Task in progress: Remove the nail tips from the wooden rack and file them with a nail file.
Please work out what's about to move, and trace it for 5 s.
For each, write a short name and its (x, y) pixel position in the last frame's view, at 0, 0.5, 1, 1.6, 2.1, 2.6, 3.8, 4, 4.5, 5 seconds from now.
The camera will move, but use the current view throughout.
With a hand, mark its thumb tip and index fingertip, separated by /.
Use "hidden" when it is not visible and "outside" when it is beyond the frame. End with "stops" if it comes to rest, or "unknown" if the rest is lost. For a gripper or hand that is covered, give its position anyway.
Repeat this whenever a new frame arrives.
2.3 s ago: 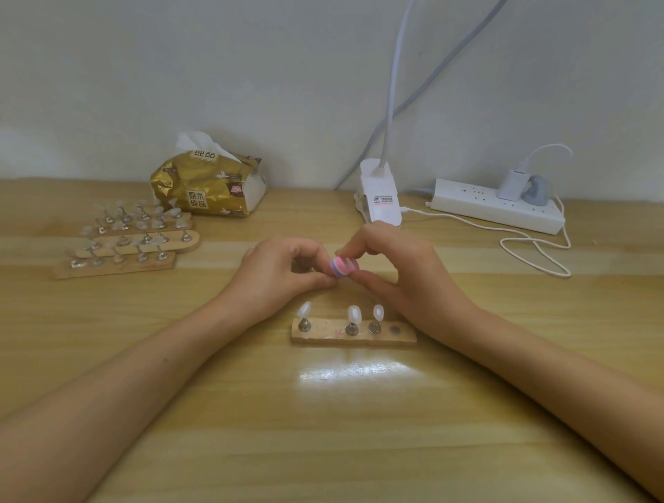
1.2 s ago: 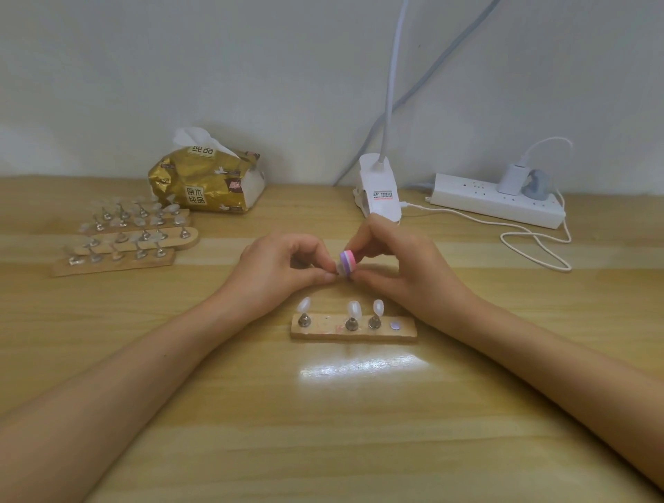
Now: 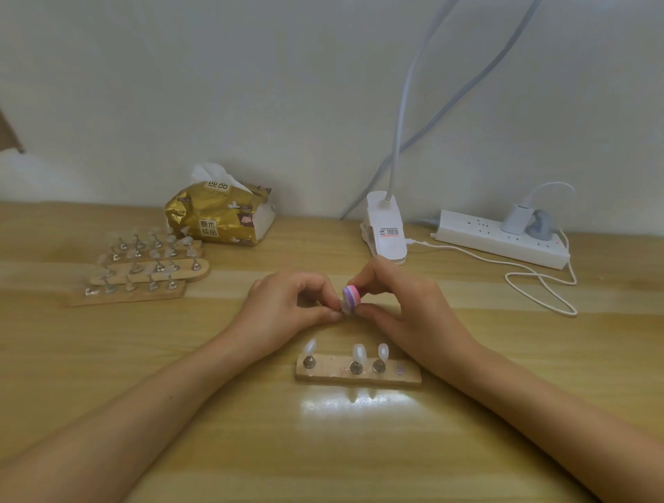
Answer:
left hand: (342, 314)/(340, 309) (342, 315)/(342, 310) (340, 315)/(339, 309) (342, 315)/(343, 309) (339, 313)/(339, 308) (342, 314)/(340, 308) (344, 313)/(340, 310) (360, 314)/(345, 312) (354, 313)/(343, 309) (344, 313)/(346, 306)

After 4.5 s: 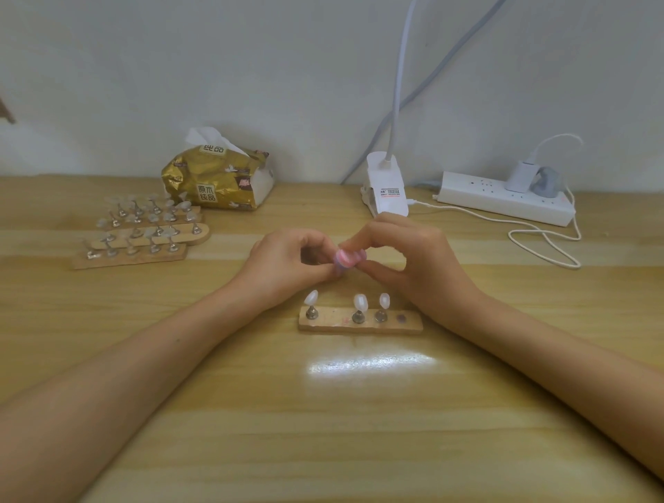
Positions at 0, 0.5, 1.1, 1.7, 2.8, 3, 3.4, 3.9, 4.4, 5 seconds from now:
pink and purple nail buffer: (349, 257) (356, 256) (352, 265) (358, 244) (352, 258) (351, 260) (351, 260) (354, 254) (352, 260) (353, 261)
left hand: (355, 270)/(344, 266) (345, 271)/(347, 263) (348, 269)/(347, 265) (345, 275)/(343, 266) (348, 282)/(343, 270) stops
right hand: (355, 263)/(351, 257) (359, 260)/(361, 258) (359, 270)/(355, 264) (356, 246)/(354, 227) (354, 268)/(355, 254) (355, 267)/(354, 252) (355, 267)/(353, 253) (357, 260)/(357, 248) (355, 266)/(356, 253) (355, 269)/(357, 253)

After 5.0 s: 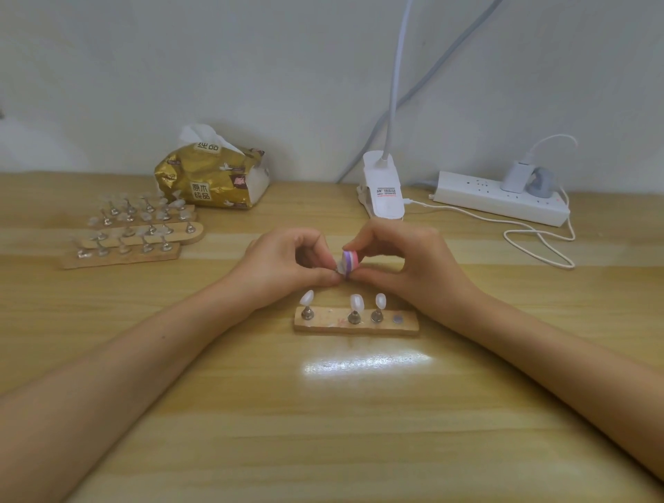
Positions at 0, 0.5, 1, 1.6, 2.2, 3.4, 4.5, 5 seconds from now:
left hand: (342, 280)/(332, 272) (342, 280)/(334, 271) (341, 280)/(333, 271) (341, 280)/(332, 272) (343, 280)/(334, 272) (350, 276)/(348, 267) (356, 279)/(348, 271) (361, 279)/(347, 273)
right hand: (351, 268)/(354, 252) (356, 265)/(361, 250) (353, 271)/(358, 253) (356, 265)/(356, 248) (354, 264)/(354, 253) (352, 260)/(350, 252) (357, 257)/(350, 252) (351, 265)/(343, 261)

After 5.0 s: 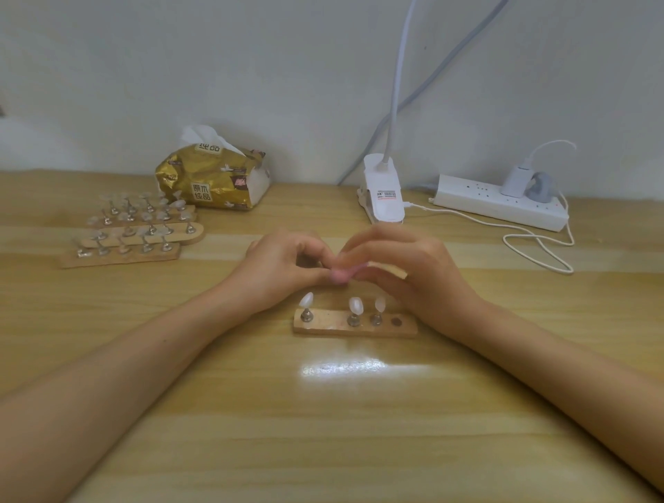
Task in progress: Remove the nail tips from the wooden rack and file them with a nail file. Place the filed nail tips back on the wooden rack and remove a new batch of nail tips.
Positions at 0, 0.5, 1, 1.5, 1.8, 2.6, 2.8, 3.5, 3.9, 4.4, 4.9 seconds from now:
pink and purple nail buffer: (344, 273) (340, 277) (343, 270) (356, 253) (352, 271) (378, 254) stops
wooden rack with frosted nail tips: (355, 324) (355, 324) (355, 324) (355, 324) (355, 324) (355, 324) (355, 324) (346, 321) (403, 322) outside outside
frosted nail tip on metal stand: hidden hidden hidden (343, 272) (358, 283) (407, 318) (399, 311) (396, 320) (396, 320) hidden hidden
left hand: (360, 281)/(347, 275) (360, 281)/(343, 273) (360, 279)/(347, 273) (359, 281)/(348, 276) (361, 280)/(347, 276) (416, 323)/(406, 321) (409, 322)/(398, 319) (329, 333)/(331, 308) (348, 355)/(374, 271) (582, 302)/(603, 287) (599, 286)/(625, 268)
right hand: (351, 268)/(343, 263) (347, 269)/(341, 266) (348, 266)/(338, 262) (356, 258)/(349, 250) (353, 263)/(347, 255) (372, 272)/(355, 262) (370, 269)/(354, 263) (395, 361)/(375, 305) (441, 336)/(437, 319) outside outside

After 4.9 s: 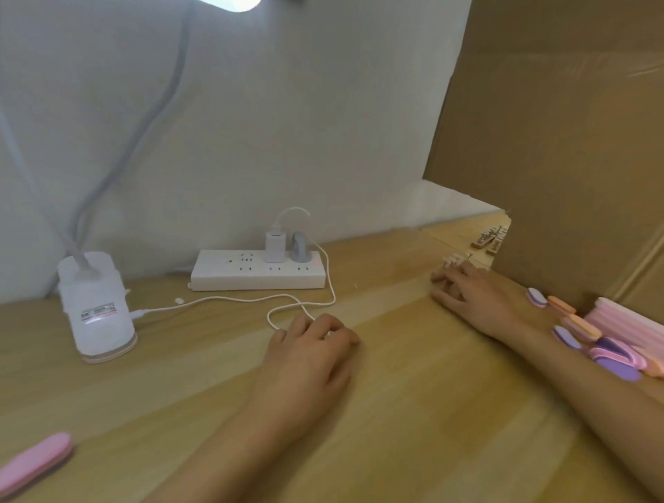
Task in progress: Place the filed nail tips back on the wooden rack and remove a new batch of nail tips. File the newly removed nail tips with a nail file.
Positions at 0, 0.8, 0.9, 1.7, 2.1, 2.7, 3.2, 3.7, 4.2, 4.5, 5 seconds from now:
pink and purple nail buffer: (31, 465) (31, 465) (31, 465) (31, 465) (31, 465) (31, 465) (31, 465) (31, 465) (83, 446) (113, 406) (28, 443)
left hand: (349, 352)/(365, 324) (329, 426)/(341, 428) (234, 501)/(250, 500) unknown
right hand: (433, 292)/(432, 282) (283, 365)/(265, 373) (206, 413)/(181, 426) outside outside outside outside outside (104, 446)/(92, 425) (141, 406)/(124, 387) (66, 437)/(50, 403)

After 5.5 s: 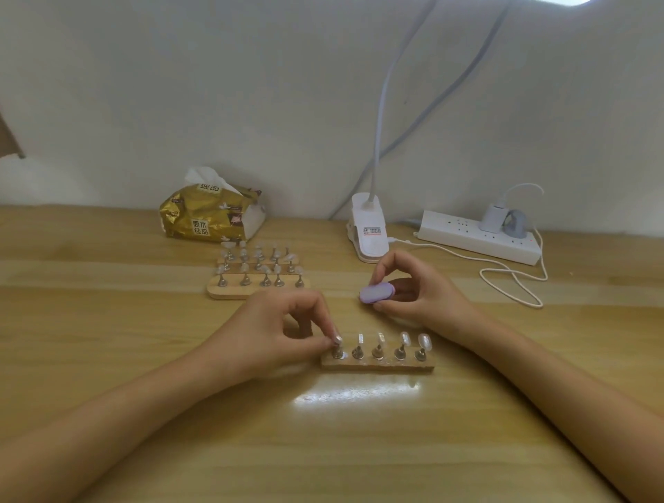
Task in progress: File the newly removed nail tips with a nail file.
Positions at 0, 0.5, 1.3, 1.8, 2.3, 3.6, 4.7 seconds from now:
pink and purple nail buffer: (377, 292) (367, 306) (378, 309) (365, 306) (360, 309) (361, 313) (360, 319)
clear nail tip on metal stand: (338, 347) (343, 349) (368, 302) (367, 306) (364, 301) hidden hidden
left hand: (333, 342)/(333, 337) (344, 354)/(343, 351) (362, 310)/(369, 305) stops

